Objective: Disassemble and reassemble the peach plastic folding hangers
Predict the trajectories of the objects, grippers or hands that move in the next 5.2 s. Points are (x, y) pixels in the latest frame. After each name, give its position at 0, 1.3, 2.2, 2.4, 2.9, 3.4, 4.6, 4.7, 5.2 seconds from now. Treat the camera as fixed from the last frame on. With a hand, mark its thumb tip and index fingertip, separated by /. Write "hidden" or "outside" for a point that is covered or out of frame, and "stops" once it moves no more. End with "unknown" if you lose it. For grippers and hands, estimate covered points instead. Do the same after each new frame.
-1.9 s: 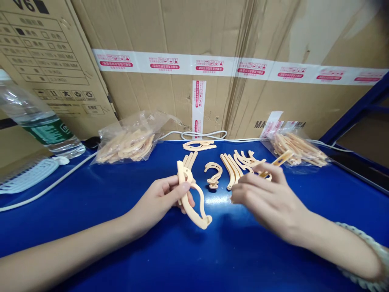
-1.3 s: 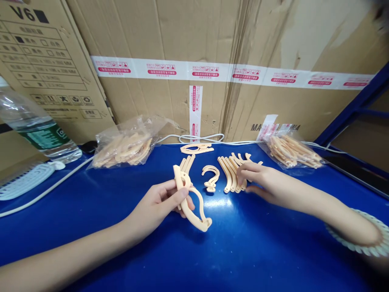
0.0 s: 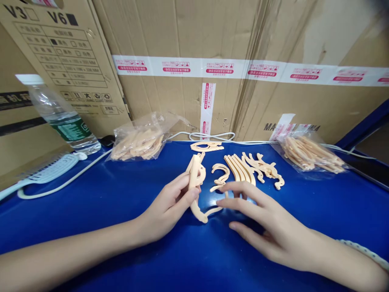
peach curved hanger arm: (194, 203) hidden (192, 212) (193, 212) (201, 212) (194, 209) (185, 171) (185, 172) (189, 166)
peach hanger hook: (214, 210) hidden (216, 205) (217, 202) (224, 190) (234, 197) (240, 183) (239, 184) (225, 178)
peach hanger end piece: (196, 172) (231, 219) (271, 165) (270, 165) hidden hidden hidden hidden hidden
left hand: (200, 188)/(208, 188) (206, 219)/(198, 223) (203, 184)/(203, 180) (203, 182)/(202, 177) (205, 186)/(201, 180) (217, 232)/(216, 233) (181, 188)/(194, 185) (183, 189)/(192, 188) (189, 195)/(200, 192)
right hand: (235, 222)/(218, 207) (224, 228)/(244, 249) (272, 161)/(261, 165) (275, 162)/(259, 166) (232, 228)/(220, 222) (229, 234)/(225, 237) (238, 189)/(230, 184) (238, 189)/(230, 183) (226, 181)/(220, 180)

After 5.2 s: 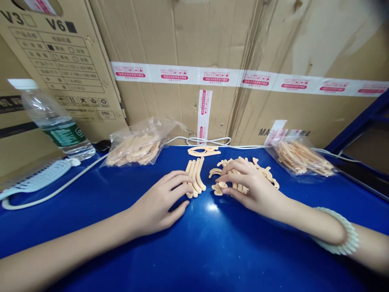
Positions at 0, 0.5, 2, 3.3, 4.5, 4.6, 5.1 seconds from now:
peach hanger hook: (222, 183) (217, 184) (223, 173) stops
peach curved hanger arm: (198, 148) (198, 148) (198, 148) (198, 147) (218, 239) (218, 237) (223, 220)
peach curved hanger arm: (196, 154) (196, 154) (196, 154) (196, 153) (193, 215) (191, 212) (188, 207)
peach hanger hook: hidden hidden hidden hidden (213, 226) (212, 222) (207, 197)
peach hanger end piece: hidden hidden hidden hidden (233, 208) (235, 208) (243, 198)
peach hanger end piece: hidden hidden hidden hidden (218, 197) (215, 192) (191, 176)
left hand: (187, 201)/(198, 198) (200, 236)/(210, 191) (194, 221)/(209, 207) (194, 222)/(209, 226) (214, 212)/(212, 218) (211, 208)/(209, 214) (199, 190)/(199, 196)
right hand: (224, 186)/(217, 186) (217, 192)/(210, 187) (262, 182)/(253, 177) (207, 150)/(207, 146) (236, 212)/(226, 204) (236, 212)/(229, 214) (241, 198)/(240, 206)

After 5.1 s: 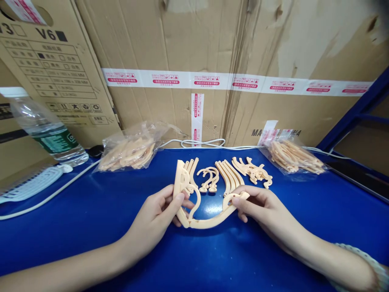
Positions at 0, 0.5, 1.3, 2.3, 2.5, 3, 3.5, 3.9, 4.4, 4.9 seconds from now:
peach curved hanger arm: (214, 221) (219, 219) (198, 225) (188, 252) (188, 227) (193, 235) (204, 219) (206, 210) (212, 212) (217, 198)
peach curved hanger arm: (179, 210) (179, 210) (172, 258) outside (155, 267) (168, 241) (178, 236) (185, 240) (187, 233) (192, 230)
peach hanger hook: (198, 199) (198, 197) (176, 242) hidden hidden (183, 216) (195, 218) (199, 209) (207, 204) (210, 201)
peach hanger end piece: (233, 199) (223, 183) (245, 197) outside (269, 220) (262, 158) hidden hidden hidden hidden
peach hanger end piece: (182, 178) (176, 180) (213, 230) (205, 277) (200, 231) (189, 203) (189, 208) (180, 203) (178, 198) (185, 191)
left hand: (189, 192)/(191, 198) (188, 191)/(189, 202) (204, 214)/(202, 228) (208, 233)/(196, 255) (205, 215)/(199, 238) (195, 192)/(199, 196) (195, 194)/(201, 187) (191, 186)/(201, 183) (194, 211)/(200, 191) (196, 201)/(205, 200)
right hand: (230, 198)/(231, 207) (240, 187)/(239, 191) (222, 211)/(225, 211) (247, 269)/(214, 244) (236, 212)/(218, 213) (266, 166)/(260, 165) (259, 167)/(254, 161) (220, 248)/(205, 245) (219, 239)/(215, 244) (219, 240)/(214, 242)

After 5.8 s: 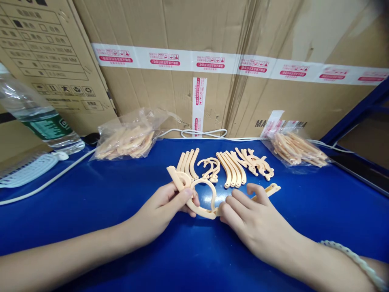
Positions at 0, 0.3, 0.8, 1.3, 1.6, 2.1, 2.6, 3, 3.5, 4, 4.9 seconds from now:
peach curved hanger arm: (252, 200) (262, 196) (248, 164) (246, 164) (244, 163) (245, 167) (241, 166) stops
peach curved hanger arm: (193, 206) (189, 210) (186, 201) (187, 200) (187, 201) (187, 202) (193, 205) (199, 211) (197, 219) (189, 215) (184, 231)
peach hanger hook: (210, 187) (204, 186) (202, 180) (202, 179) (201, 179) (202, 179) (207, 181) (216, 199) (231, 230) (226, 224) hidden
peach hanger end piece: (179, 179) (178, 174) (173, 171) (173, 171) (173, 171) (174, 171) (180, 172) (183, 183) (198, 178) (204, 181) (230, 223)
left hand: (197, 189)/(198, 202) (194, 180)/(191, 197) (189, 177)/(189, 190) (189, 177)/(189, 191) (191, 176)/(190, 190) (192, 177)/(190, 189) (194, 179)/(195, 189) (198, 201)/(202, 191) (202, 202)/(205, 191) (196, 195)/(206, 179) (198, 207)/(197, 205)
right hand: (228, 208)/(228, 217) (229, 219)/(228, 225) (260, 169)/(249, 174) (255, 172)/(247, 176) (258, 174)/(247, 180) (255, 179)/(246, 175) (239, 203)/(221, 195) (233, 222)/(211, 215) (235, 228)/(213, 195) (241, 215)/(218, 185) (219, 223)/(210, 225)

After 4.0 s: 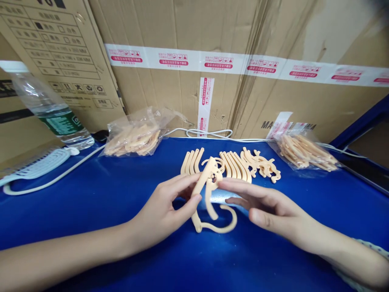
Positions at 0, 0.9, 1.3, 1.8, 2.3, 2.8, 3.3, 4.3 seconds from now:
peach curved hanger arm: (194, 213) (189, 228) (188, 236) (173, 208) (189, 210) (195, 209) (203, 201) (173, 172)
peach hanger hook: (231, 223) hidden hidden (190, 207) (213, 201) (214, 186) (237, 201) (243, 201)
peach hanger end piece: (210, 180) (235, 222) (229, 214) (280, 154) (270, 162) hidden hidden hidden
left hand: (201, 193)/(211, 178) (203, 205)/(202, 203) (205, 207)/(194, 216) (195, 176)/(195, 185) (198, 179)/(197, 177) (201, 184)/(195, 183) (194, 189)/(190, 161) (192, 199)/(199, 210)
right hand: (248, 214)/(224, 184) (225, 221)/(215, 224) (227, 229)/(230, 239) (275, 160)/(267, 163) (278, 162)/(257, 161) (234, 235)/(218, 210) (228, 230)/(222, 217) (231, 212)/(230, 208)

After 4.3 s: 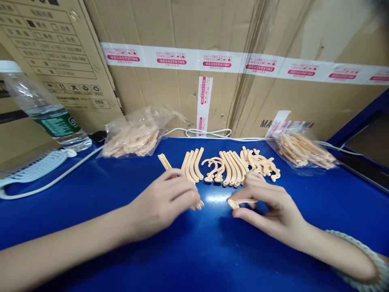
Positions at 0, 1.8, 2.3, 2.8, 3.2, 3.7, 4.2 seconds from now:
peach curved hanger arm: (240, 166) (240, 166) (240, 166) (240, 166) (240, 166) (242, 160) (240, 144)
peach curved hanger arm: (184, 164) (184, 164) (184, 164) (184, 164) (184, 164) (182, 160) (181, 153)
peach curved hanger arm: (244, 165) (244, 165) (244, 165) (244, 165) (244, 165) (247, 160) (246, 145)
peach curved hanger arm: (173, 173) (176, 162) (176, 162) (178, 160) (178, 160) (177, 160) (176, 154)
bunch of peach hanger arms: (193, 165) (193, 165) (193, 165) (193, 165) (193, 165) (192, 158) (189, 150)
bunch of peach hanger arms: (232, 168) (232, 168) (232, 168) (232, 168) (232, 168) (232, 159) (231, 143)
left hand: (193, 200)/(200, 210) (180, 187)/(188, 186) (180, 189)/(189, 188) (184, 197)/(198, 186) (192, 231)/(210, 182) (197, 224)/(205, 177) (192, 200)/(203, 165)

